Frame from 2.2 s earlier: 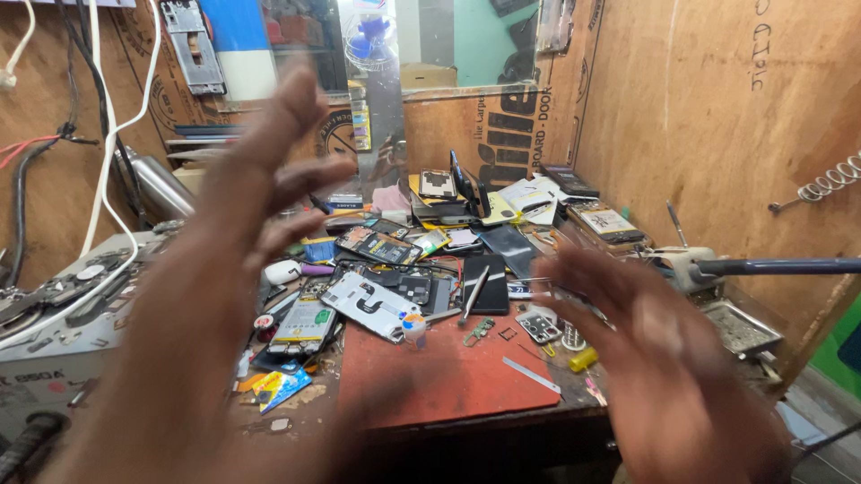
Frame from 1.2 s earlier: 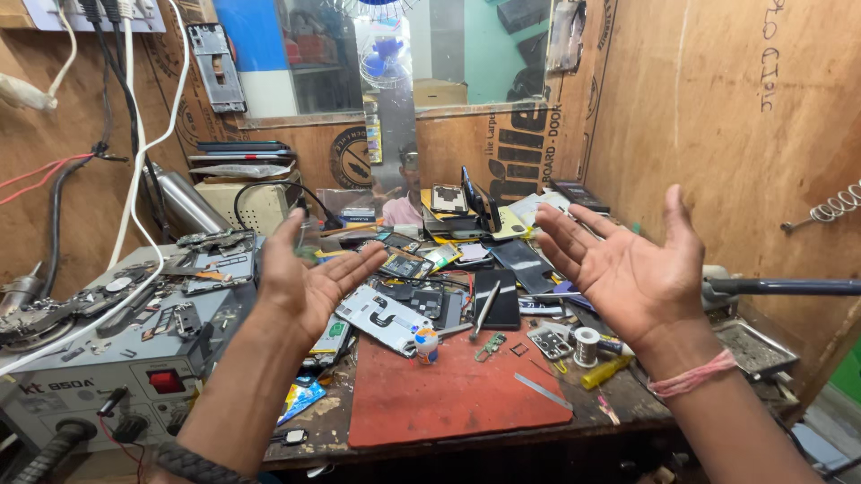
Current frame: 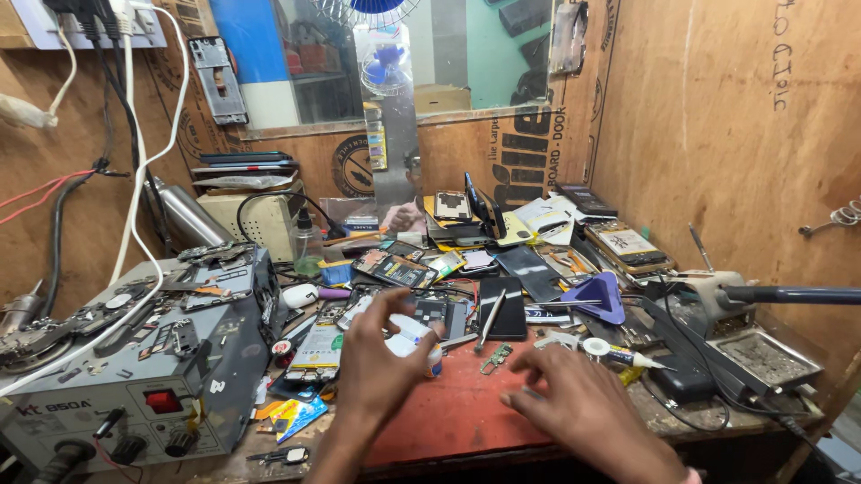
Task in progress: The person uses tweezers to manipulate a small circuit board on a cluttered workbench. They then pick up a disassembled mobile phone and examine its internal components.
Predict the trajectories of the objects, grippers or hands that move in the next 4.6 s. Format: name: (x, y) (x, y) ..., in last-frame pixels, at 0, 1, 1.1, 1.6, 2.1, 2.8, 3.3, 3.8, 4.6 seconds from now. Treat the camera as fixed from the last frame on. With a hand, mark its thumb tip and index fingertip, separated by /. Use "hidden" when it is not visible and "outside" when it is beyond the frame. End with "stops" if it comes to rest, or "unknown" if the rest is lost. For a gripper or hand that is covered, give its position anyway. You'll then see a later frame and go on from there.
small green circuit board: (495, 359) (495, 359) (495, 359) (489, 355) (465, 371) (463, 372) (454, 380) (458, 367) (451, 377)
metal-handled precision knife: (491, 319) (491, 319) (491, 319) (491, 319) (491, 319) (474, 314) (454, 360) (463, 321) (475, 332)
left hand: (438, 329)/(405, 292) (442, 368)/(419, 349) (442, 368)/(420, 349) (441, 367)/(420, 336) (445, 380)/(442, 368) (457, 389)/(447, 389) (448, 386)/(440, 384) (438, 390)/(437, 378) (427, 393)/(423, 385)
right hand: (507, 393)/(517, 368) (529, 334)/(533, 332) (527, 305)/(535, 305) (513, 358)/(494, 341) (498, 340)/(488, 317) (484, 325)/(480, 308) (468, 367)/(463, 355) (487, 341)/(472, 316) (492, 343)/(482, 326)

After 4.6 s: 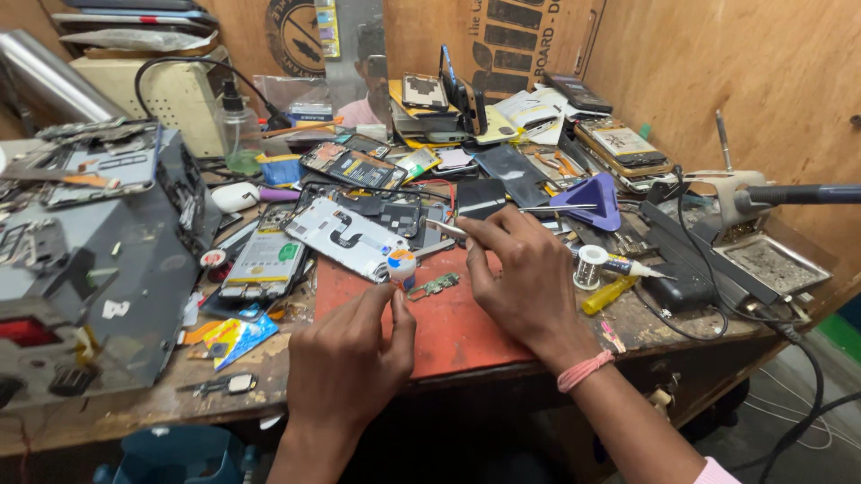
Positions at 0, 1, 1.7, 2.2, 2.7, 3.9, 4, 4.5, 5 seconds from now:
small green circuit board: (436, 285) (439, 283) (445, 290) (444, 291) (444, 292) (442, 293) (445, 295) stops
metal-handled precision knife: (453, 231) (480, 239) (482, 247) (495, 229) (483, 244) (472, 247) (474, 244) (488, 233) (485, 213)
left hand: (397, 301)/(393, 293) (424, 309)/(417, 296) (435, 303)/(426, 290) (425, 304)/(420, 294) (430, 306)/(421, 295) (425, 301)/(416, 291) stops
right hand: (474, 243)/(462, 224) (465, 240)/(470, 227) (476, 239)/(481, 240) (460, 248)/(460, 257) (449, 267)/(451, 277) (442, 273)/(445, 268) (443, 259)/(449, 262) (455, 258)/(462, 271) (478, 226)/(479, 252)

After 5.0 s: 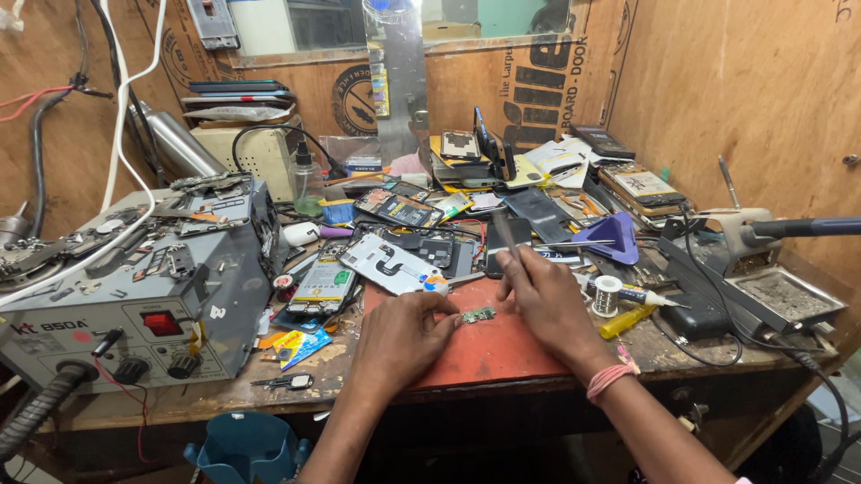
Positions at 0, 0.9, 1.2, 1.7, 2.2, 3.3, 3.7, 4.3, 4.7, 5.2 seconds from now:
metal-handled precision knife: (509, 246) (494, 272) (503, 262) (517, 267) (513, 277) (516, 282) stops
right hand: (502, 256)/(504, 281) (477, 280)/(493, 285) (484, 276)/(488, 283) (487, 286)/(480, 296) (483, 292)/(480, 286) (477, 300)/(479, 301) (485, 292)/(487, 297) (478, 299)/(484, 305) (485, 294)/(484, 299) (498, 292)/(488, 293)

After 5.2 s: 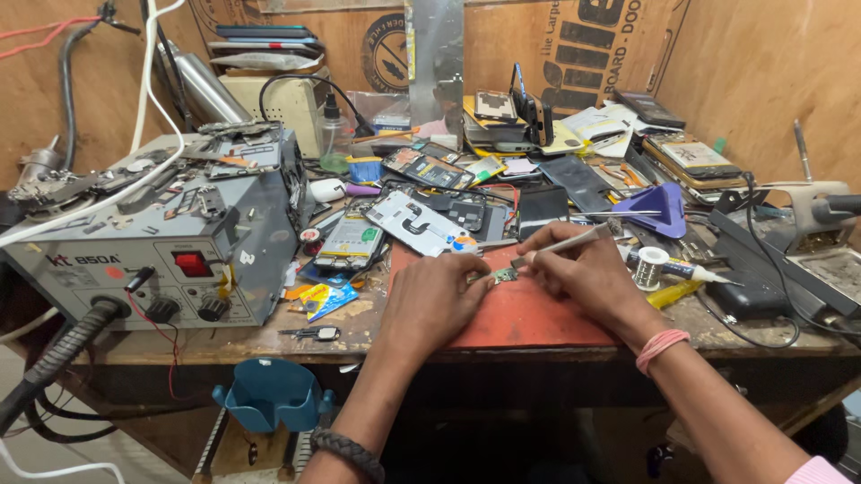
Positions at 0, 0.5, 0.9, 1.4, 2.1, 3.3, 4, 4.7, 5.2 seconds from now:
small green circuit board: (506, 273) (504, 275) (503, 273) (500, 276) (487, 268) (498, 270) (501, 271) stops
metal-handled precision knife: (562, 245) (569, 241) (555, 245) (575, 234) (554, 258) (551, 236) (550, 234) (540, 233) (535, 231)
left hand: (487, 281)/(483, 274) (489, 282)/(485, 273) (490, 281)/(485, 271) (487, 285)/(481, 275) (496, 279)/(492, 246) (486, 279)/(482, 267) (487, 284)/(485, 270) stops
right hand: (536, 256)/(526, 256) (531, 258)/(533, 273) (522, 258)/(528, 271) (539, 230)/(538, 242) (523, 257)/(515, 248) (515, 250)/(515, 259) (516, 252)/(516, 272) (513, 253)/(520, 259) (508, 257)/(507, 259)

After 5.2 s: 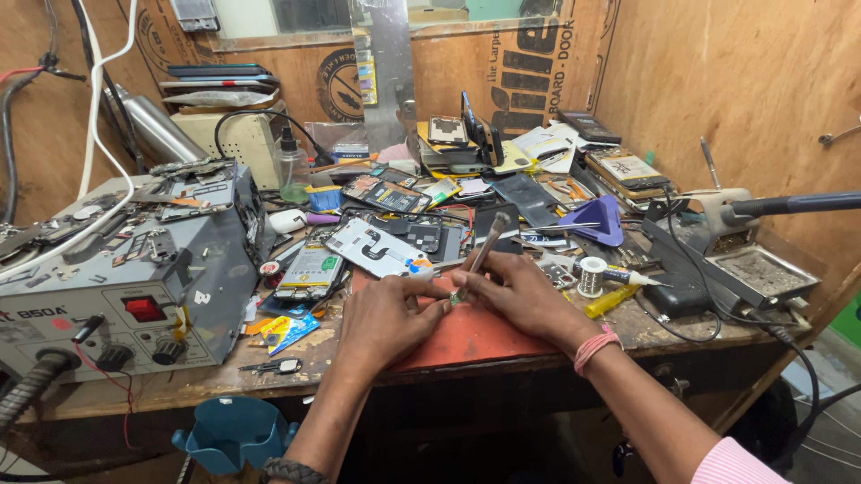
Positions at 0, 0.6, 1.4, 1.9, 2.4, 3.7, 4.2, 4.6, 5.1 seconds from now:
metal-handled precision knife: (483, 251) (490, 248) (499, 244) (501, 243) (485, 259) (508, 233) (473, 260) (472, 266) (469, 268)
right hand: (459, 278)/(461, 279) (465, 267)/(471, 270) (472, 263)/(481, 274) (470, 261)/(480, 273) (458, 281)/(460, 271) (480, 249)/(484, 258) (475, 283)/(483, 281) (470, 285)/(481, 285) (472, 282)/(476, 273)

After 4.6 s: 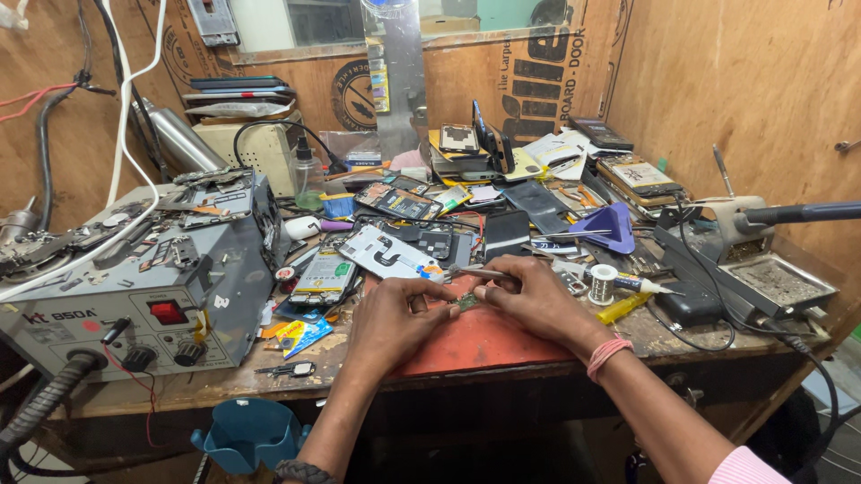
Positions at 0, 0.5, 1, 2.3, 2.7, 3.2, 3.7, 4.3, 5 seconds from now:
metal-handled precision knife: (482, 273) (479, 274) (473, 271) (500, 255) (498, 261) (498, 250) (482, 268) (498, 269) (498, 269)
metal tweezers: (576, 233) (576, 233) (576, 233) (576, 233) (576, 233) (576, 233) (576, 233) (519, 236) (560, 283)
right hand: (480, 292)/(491, 291) (481, 289)/(485, 279) (489, 286)/(495, 273) (478, 270)/(481, 284) (478, 275)/(478, 283) (473, 268)/(481, 286) (493, 280)/(495, 270) (525, 230)/(523, 222) (579, 295)/(562, 273)

